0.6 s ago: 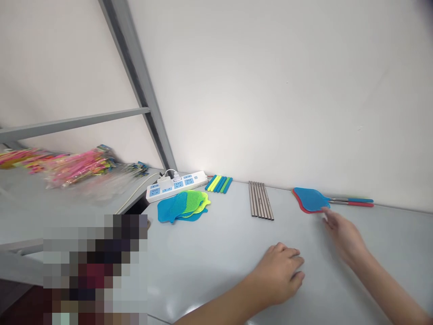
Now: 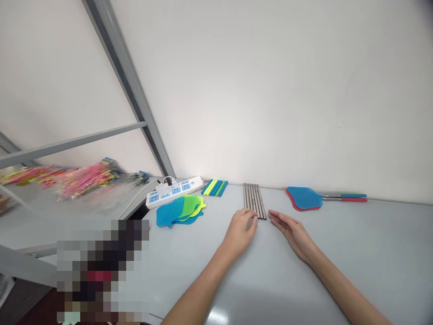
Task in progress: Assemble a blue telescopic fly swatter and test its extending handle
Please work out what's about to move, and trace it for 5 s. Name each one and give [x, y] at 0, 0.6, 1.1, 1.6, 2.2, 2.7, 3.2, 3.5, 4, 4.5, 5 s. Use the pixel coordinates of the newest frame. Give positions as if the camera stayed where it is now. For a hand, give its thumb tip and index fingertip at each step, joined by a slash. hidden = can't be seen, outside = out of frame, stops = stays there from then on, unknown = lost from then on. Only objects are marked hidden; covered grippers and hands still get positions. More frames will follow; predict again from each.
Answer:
blue mesh fly swatter head: [170, 212] [170, 212] [169, 212] [193, 212] [208, 226] [212, 230] [212, 230] [216, 226] stops
telescopic metal rod: [262, 200] [262, 200] [269, 202] [269, 200] [275, 200] [278, 201] [277, 201] [277, 200] [275, 200] stops
left hand: [257, 220]/[262, 218] [191, 227]/[184, 218] [182, 232]/[174, 223] [203, 241]/[194, 223] [206, 251]/[197, 238] [195, 251]/[195, 244] [192, 248]/[193, 249] [196, 246]/[196, 248] [200, 248]/[199, 245] [211, 247]/[201, 234] [211, 244]/[202, 240]
right hand: [281, 214]/[273, 213] [280, 215]/[271, 214] [283, 214]/[275, 212] [281, 214]/[276, 210] [289, 212]/[285, 207] [290, 213]/[288, 211] [292, 213]/[291, 213] [292, 213]/[291, 213] [290, 211]/[287, 209] [287, 211]/[284, 210] [290, 212]/[288, 212]

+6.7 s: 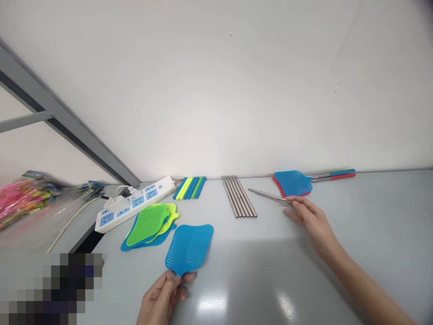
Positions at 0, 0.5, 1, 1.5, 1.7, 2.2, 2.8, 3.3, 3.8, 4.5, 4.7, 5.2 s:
blue mesh fly swatter head: [189, 248] [188, 248] [199, 210] [187, 220] [187, 220] [189, 218] [187, 217] [186, 224] [181, 220] [175, 221] [170, 221] [184, 222]
telescopic metal rod: [274, 197] [291, 187] [277, 201] [252, 225] [253, 225] [251, 229] [248, 231] [251, 230] [247, 236] [236, 251] [234, 257] [238, 272]
left hand: [181, 273]/[175, 292] [189, 270]/[177, 255] [210, 234]/[203, 214] [218, 243]/[196, 220] [218, 245]/[196, 221] [216, 244]/[198, 219] [211, 246]/[196, 220] [220, 249]/[214, 222] [216, 243]/[215, 224] [208, 234]/[203, 216] stops
right hand: [294, 201]/[290, 200] [322, 195]/[315, 195] [316, 205]/[312, 202] [290, 222]/[286, 219] [289, 224]/[284, 220] [286, 226]/[280, 222] [284, 229]/[278, 224] [287, 227]/[279, 223] [280, 232]/[270, 229] [268, 246]/[257, 245] [267, 250]/[255, 251] [253, 281]/[245, 274]

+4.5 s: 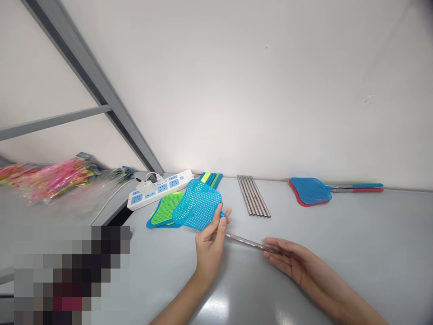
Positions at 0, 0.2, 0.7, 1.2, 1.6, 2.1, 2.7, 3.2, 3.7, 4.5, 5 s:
blue mesh fly swatter head: [198, 205] [194, 204] [206, 207] [195, 208] [192, 204] [199, 214] [201, 211] [197, 208] [200, 209] [218, 183] [194, 215]
telescopic metal rod: [249, 242] [246, 247] [249, 262] [258, 244] [256, 240] [255, 242] [253, 243] [254, 243] [256, 244] [261, 232] [249, 249]
left hand: [225, 221]/[221, 205] [224, 220]/[221, 204] [224, 222]/[220, 205] [205, 216]/[208, 203] [214, 218]/[216, 210] [214, 220]/[216, 211] [220, 222]/[223, 214] [224, 229]/[227, 220] [228, 230]/[233, 224] [234, 232]/[238, 229] [212, 218]/[225, 217]
right hand: [281, 242]/[269, 241] [279, 245]/[267, 245] [263, 272]/[255, 265] [265, 264]/[265, 277] [274, 254]/[278, 273] [274, 254]/[281, 274] [274, 255]/[280, 275] [273, 253]/[276, 273] [275, 252]/[278, 272] [277, 245]/[271, 260] [270, 260]/[266, 277]

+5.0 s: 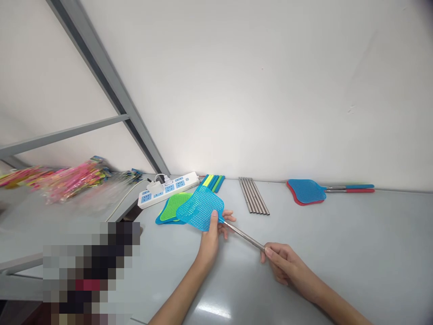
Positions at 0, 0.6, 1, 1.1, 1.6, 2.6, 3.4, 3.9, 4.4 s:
blue mesh fly swatter head: [201, 209] [204, 214] [205, 216] [205, 216] [207, 213] [201, 216] stops
telescopic metal rod: [249, 239] [253, 238] [255, 239] [255, 239] [255, 234] [257, 234] [260, 237] [260, 235] [260, 233]
left hand: [216, 212]/[228, 212] [224, 217]/[240, 218] stops
right hand: [268, 249]/[264, 265] [271, 244]/[272, 262] [271, 244]/[274, 261] [271, 243]/[274, 261] [272, 239]/[273, 254] [275, 235]/[267, 248] [277, 237]/[274, 253] [278, 235]/[274, 250] [278, 234]/[279, 250]

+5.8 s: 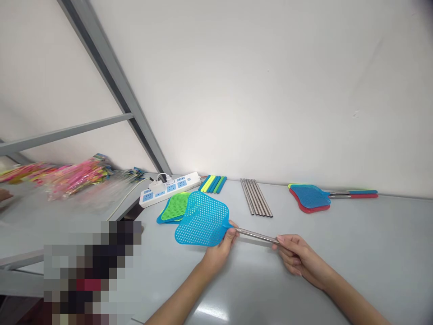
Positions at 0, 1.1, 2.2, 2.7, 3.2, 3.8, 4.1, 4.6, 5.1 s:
blue mesh fly swatter head: [202, 220] [203, 219] [203, 225] [200, 227] [192, 247] [188, 253] [199, 227] [215, 220] [221, 223]
telescopic metal rod: [262, 237] [259, 227] [262, 222] [259, 224] [252, 231] [250, 234] [257, 225] [270, 226] [282, 234]
left hand: [233, 227]/[237, 237] [229, 217]/[232, 229] [233, 220]/[236, 228] [232, 221]/[235, 227] [239, 233]/[239, 232] [238, 226]/[245, 231] [242, 237]/[238, 214] [228, 221]/[239, 217] [235, 226]/[245, 218]
right hand: [279, 236]/[287, 254] [287, 227]/[273, 221] [294, 223]/[287, 216] [291, 226]/[283, 218] [286, 228]/[275, 220] [282, 229]/[274, 224] [289, 225]/[283, 220] [295, 222]/[290, 227] [289, 224]/[274, 228]

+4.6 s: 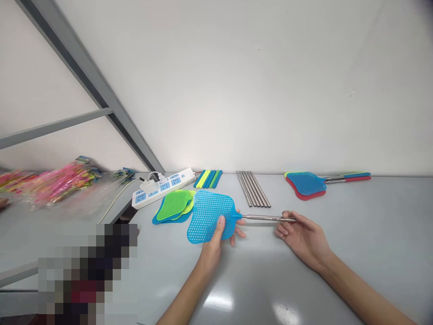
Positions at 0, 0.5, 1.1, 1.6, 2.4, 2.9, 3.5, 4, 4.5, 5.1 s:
blue mesh fly swatter head: [212, 217] [219, 219] [219, 222] [222, 224] [243, 239] stops
telescopic metal rod: [269, 218] [282, 225] [281, 227] [284, 227] [302, 224] stops
left hand: [226, 217]/[237, 211] [234, 221]/[244, 211] [233, 224]/[245, 214] [235, 226]/[248, 218] [236, 227]/[243, 221] [237, 229]/[243, 223] stops
right hand: [294, 211]/[289, 216] [288, 214]/[273, 219] [286, 216]/[269, 222] [287, 215]/[271, 222] [298, 209]/[300, 227] [293, 212]/[286, 226] [293, 212]/[285, 225] [292, 212]/[286, 224] [293, 212]/[288, 225] [295, 211]/[289, 221]

